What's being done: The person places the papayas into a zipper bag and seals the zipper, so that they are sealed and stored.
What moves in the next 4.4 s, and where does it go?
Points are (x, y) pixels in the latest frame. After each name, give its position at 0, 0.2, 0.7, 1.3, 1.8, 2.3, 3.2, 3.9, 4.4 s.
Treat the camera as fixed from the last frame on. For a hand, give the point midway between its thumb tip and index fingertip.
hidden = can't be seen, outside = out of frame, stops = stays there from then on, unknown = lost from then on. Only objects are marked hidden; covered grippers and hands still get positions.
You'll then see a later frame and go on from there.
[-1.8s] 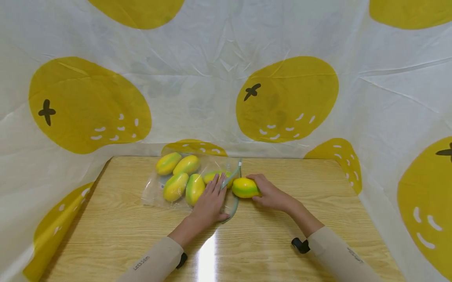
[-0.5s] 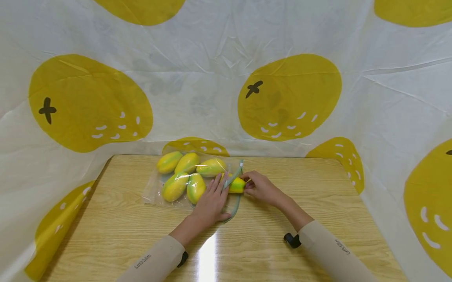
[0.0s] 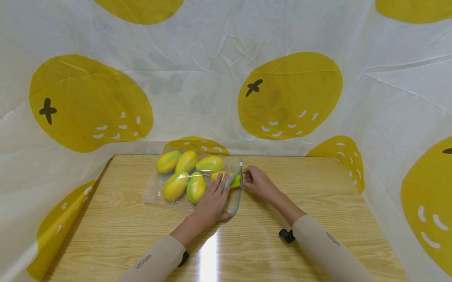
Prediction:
left hand: (236, 201) (236, 200) (236, 200) (235, 201) (236, 201) (241, 196) (231, 158) (242, 157) (241, 158)
right hand: (247, 180) (247, 178) (247, 176) (247, 167) (246, 167) (246, 164) (244, 163) stops

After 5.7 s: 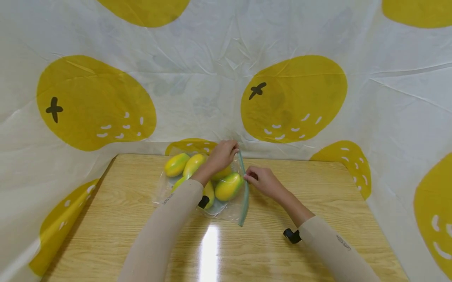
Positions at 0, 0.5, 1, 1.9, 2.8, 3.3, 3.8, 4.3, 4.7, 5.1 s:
yellow-green papaya: (228, 187) (228, 188) (229, 188) (231, 188) (234, 189) (234, 189) (234, 189) (234, 189) (239, 191) (250, 191)
clear zipper bag of papayas: (203, 185) (204, 184) (205, 185) (206, 186) (207, 186) (207, 187) (208, 188) (209, 188) (213, 189) (224, 190)
left hand: (243, 151) (243, 149) (243, 148) (244, 147) (246, 152) (238, 157) (201, 159) (176, 167) (181, 172) (191, 173)
right hand: (249, 179) (250, 190) (252, 202) (258, 222) (258, 182) (252, 176) (251, 177) (251, 176) (257, 178) (268, 179)

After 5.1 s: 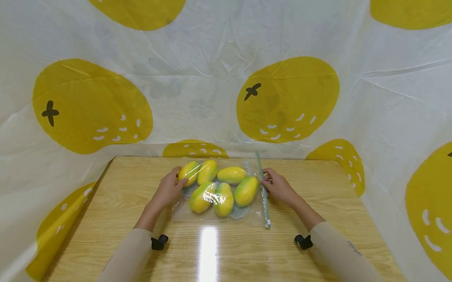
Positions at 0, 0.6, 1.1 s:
yellow-green papaya: (246, 191) (259, 188) (262, 182)
clear zipper bag of papayas: (221, 190) (234, 186) (238, 180)
left hand: (188, 173) (200, 171) (204, 164)
right hand: (265, 178) (278, 175) (281, 169)

